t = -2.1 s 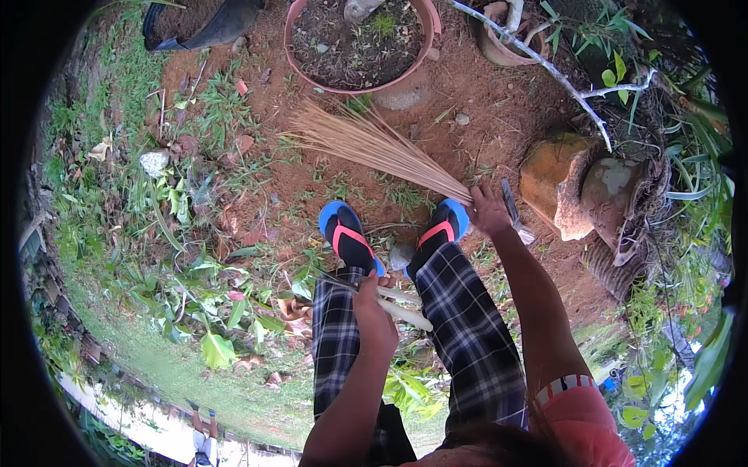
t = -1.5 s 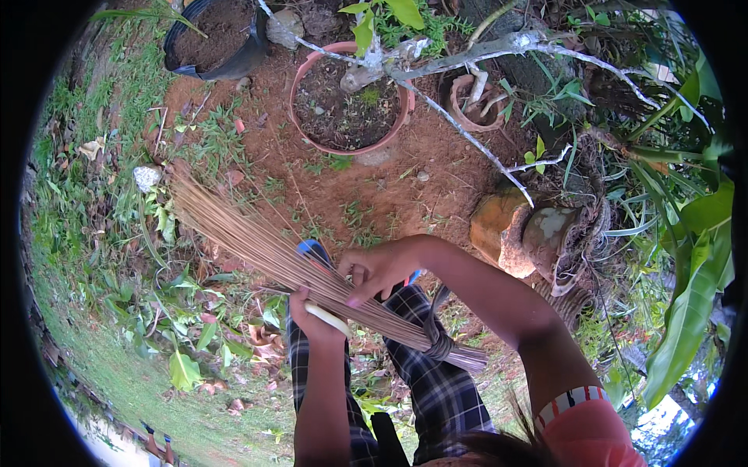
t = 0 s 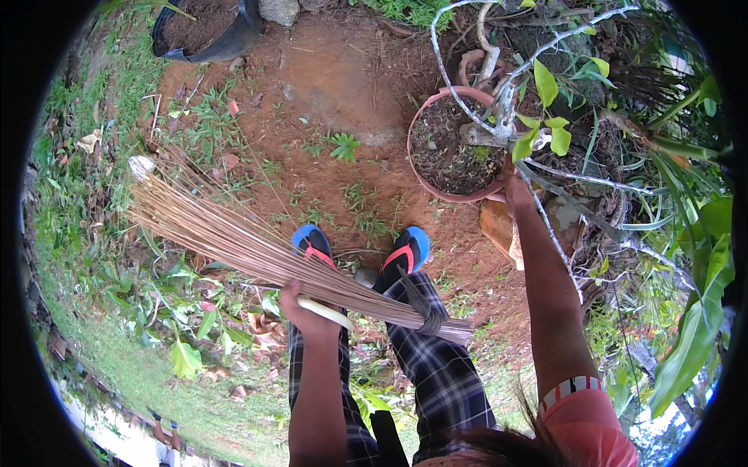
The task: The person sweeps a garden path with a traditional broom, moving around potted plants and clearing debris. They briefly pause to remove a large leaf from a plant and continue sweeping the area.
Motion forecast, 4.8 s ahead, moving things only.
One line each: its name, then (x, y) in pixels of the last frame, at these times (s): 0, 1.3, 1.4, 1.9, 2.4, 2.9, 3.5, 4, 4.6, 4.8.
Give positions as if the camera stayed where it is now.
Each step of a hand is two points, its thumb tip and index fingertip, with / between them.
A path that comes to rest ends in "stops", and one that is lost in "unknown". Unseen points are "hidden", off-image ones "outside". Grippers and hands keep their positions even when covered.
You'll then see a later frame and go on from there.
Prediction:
stick broom: (298, 271) (311, 260) (309, 270) (358, 312) (346, 220) (429, 218) (340, 237) (259, 270) (218, 330) (339, 235)
white-handled garden shears: (310, 305) (334, 301) (330, 310) (280, 346) (254, 376) (255, 378) (239, 389) (239, 392) (237, 390) (229, 388)
terracotta pot with pale-branched plant: (459, 146) (485, 151) stops
left hand: (294, 280)/(305, 261) (319, 275)/(330, 253) (320, 283)/(329, 257) (257, 331)/(264, 325) (242, 362)/(245, 357) (234, 370)/(240, 363) (226, 378)/(232, 370) (220, 379)/(226, 373) (217, 375)/(225, 368) (211, 376)/(222, 372)
right hand: (500, 173)/(498, 172) (449, 271)/(469, 227) (429, 362)/(421, 316) (454, 359)/(441, 310) (422, 306)/(422, 250) (418, 304)/(428, 262) (367, 304)/(369, 264) (278, 335)/(282, 282) (272, 397)/(251, 332) (401, 349)/(413, 275)

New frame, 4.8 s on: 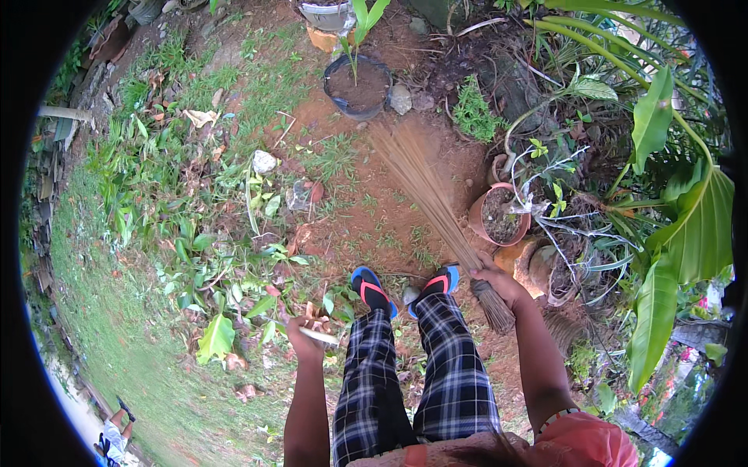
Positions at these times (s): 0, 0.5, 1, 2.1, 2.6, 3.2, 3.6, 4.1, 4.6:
stick broom: (444, 222) (367, 216) (351, 173) (282, 117) stops
white-handled garden shears: (309, 333) (284, 325) (298, 278) (308, 98) (314, 101) (306, 124) (327, 108) (415, 157) (425, 152)
black pot with palm seedling: (358, 85) (358, 85) (358, 85) (358, 85) (357, 96) (357, 96) (370, 113) (444, 178) (448, 195)
left hand: (298, 318)/(307, 319) (271, 308)/(267, 306) (285, 260)/(291, 262) (316, 98)/(315, 98) (323, 104)/(313, 110) (314, 113)/(310, 114) (329, 113)/(326, 111) (419, 157)/(416, 153) (431, 153)/(424, 148)
right hand: (469, 271)/(471, 248) (394, 264)/(396, 240) (358, 201)/(369, 188) (391, 118)/(396, 121) (367, 118)/(370, 122) (386, 89)/(388, 95) (396, 146)/(397, 153) (475, 196)/(472, 206) (473, 208)/(478, 214)

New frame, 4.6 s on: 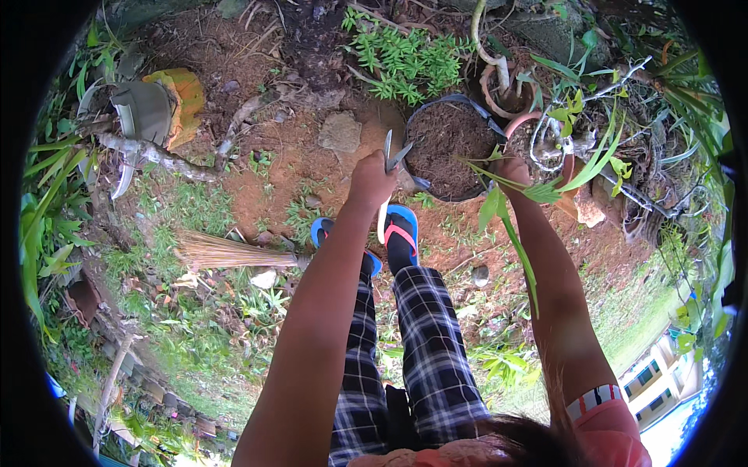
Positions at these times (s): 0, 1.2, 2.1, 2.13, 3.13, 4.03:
white-handled garden shears: (388, 169) (253, 263) (172, 175) stops
black pot with palm seedling: (452, 148) (434, 138) stops
tan rock: (340, 132) (340, 132) (366, 133) (363, 130) (376, 108) (376, 108)
left hand: (396, 166)/(383, 165) (239, 241)/(250, 247) (180, 153)/(176, 164) (180, 154)/(175, 165) (173, 158)/(165, 167) (173, 160)/(164, 171)
right hand: (493, 160)/(503, 160) (315, 228)/(330, 205) (373, 149)/(376, 133) (378, 125)/(385, 117) (426, 22)/(428, 21) (413, 21)/(417, 11)

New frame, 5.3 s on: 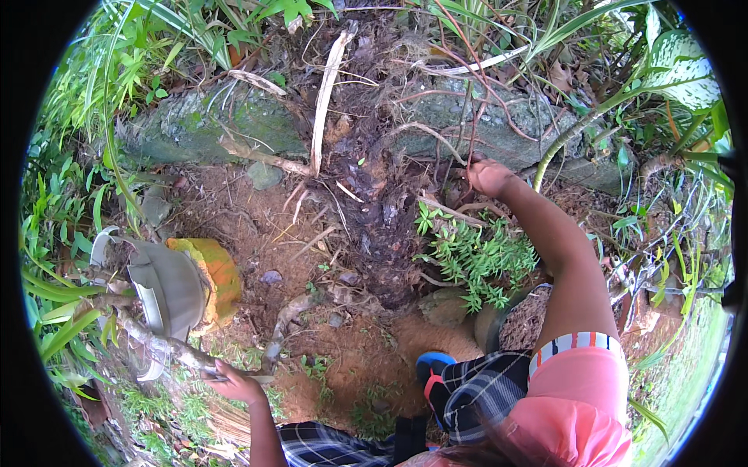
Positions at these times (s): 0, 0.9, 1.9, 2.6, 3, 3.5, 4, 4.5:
right hand: (470, 181)/(469, 178) (446, 175)/(440, 173) (461, 190)/(460, 184) (451, 200)/(446, 190) (455, 198)/(444, 195) (467, 190)/(466, 180) (463, 193)/(463, 182) (440, 198)/(434, 192)

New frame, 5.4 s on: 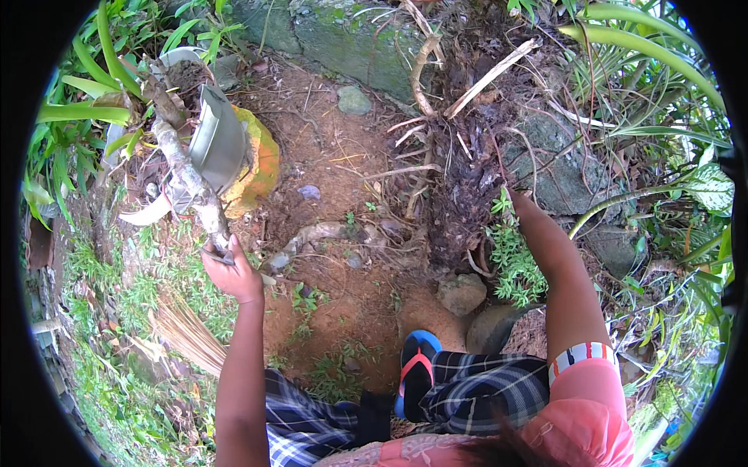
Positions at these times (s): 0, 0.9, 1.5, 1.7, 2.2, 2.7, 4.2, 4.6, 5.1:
white-handled garden shears: (224, 257) (231, 254) (242, 245) (243, 246) (198, 281) (183, 291) (165, 299) stops
orange-brown dead leaf: hidden hidden (438, 194) (258, 324) stops
left hand: (233, 237)/(212, 241) (240, 233)/(221, 242) (250, 231)/(225, 230) (249, 237)/(225, 227) (200, 266)/(196, 263) (186, 277)/(186, 276) (161, 283)/(166, 283) (158, 289)/(165, 291) (163, 289)/(168, 291)
right hand: (497, 207)/(494, 199) (527, 205)/(527, 189) (438, 226)/(452, 209) (337, 287)/(332, 261) (359, 210)/(357, 199) (373, 206)/(371, 198) (282, 339)/(273, 315) (313, 289)/(315, 275) (307, 294)/(318, 286)

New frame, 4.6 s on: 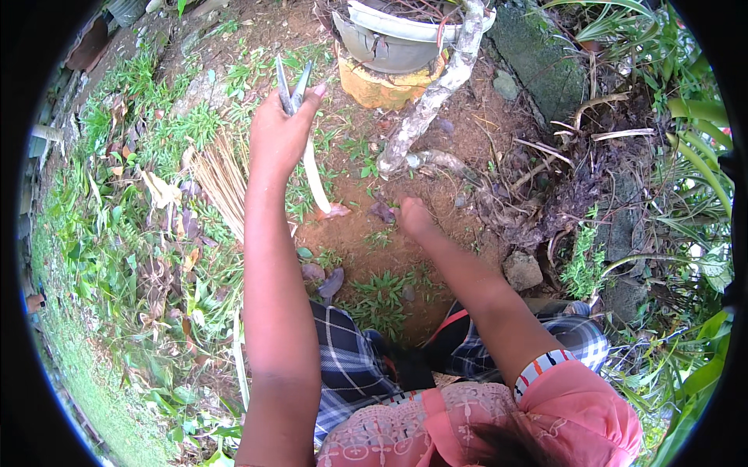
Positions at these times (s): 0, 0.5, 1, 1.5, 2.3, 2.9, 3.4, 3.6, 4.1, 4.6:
stick broom: (228, 198) (228, 198) (228, 198) (228, 198) (228, 198) (253, 231) (258, 296) (424, 359) outside outside
white-handled garden shears: (294, 119) (300, 119) (298, 113) (314, 102) (392, 20) (392, 7) stops
left hand: (319, 91)/(305, 104) (325, 95)/(308, 108) (320, 93)/(305, 104) (328, 80)/(317, 91) (280, 257)/(250, 263) (293, 261)/(264, 265) (250, 290)/(244, 298) (431, 398)/(401, 374) (306, 464)/(308, 457) outside/(342, 464)
right hand: (395, 209)/(401, 198) (390, 210)/(399, 209) (395, 252)/(391, 235) (334, 182)/(325, 141) (412, 29)/(411, 14) (417, 84)/(414, 58) (397, 333)/(362, 273) (545, 415)/(541, 366) outside/(491, 453) outside/(438, 414)

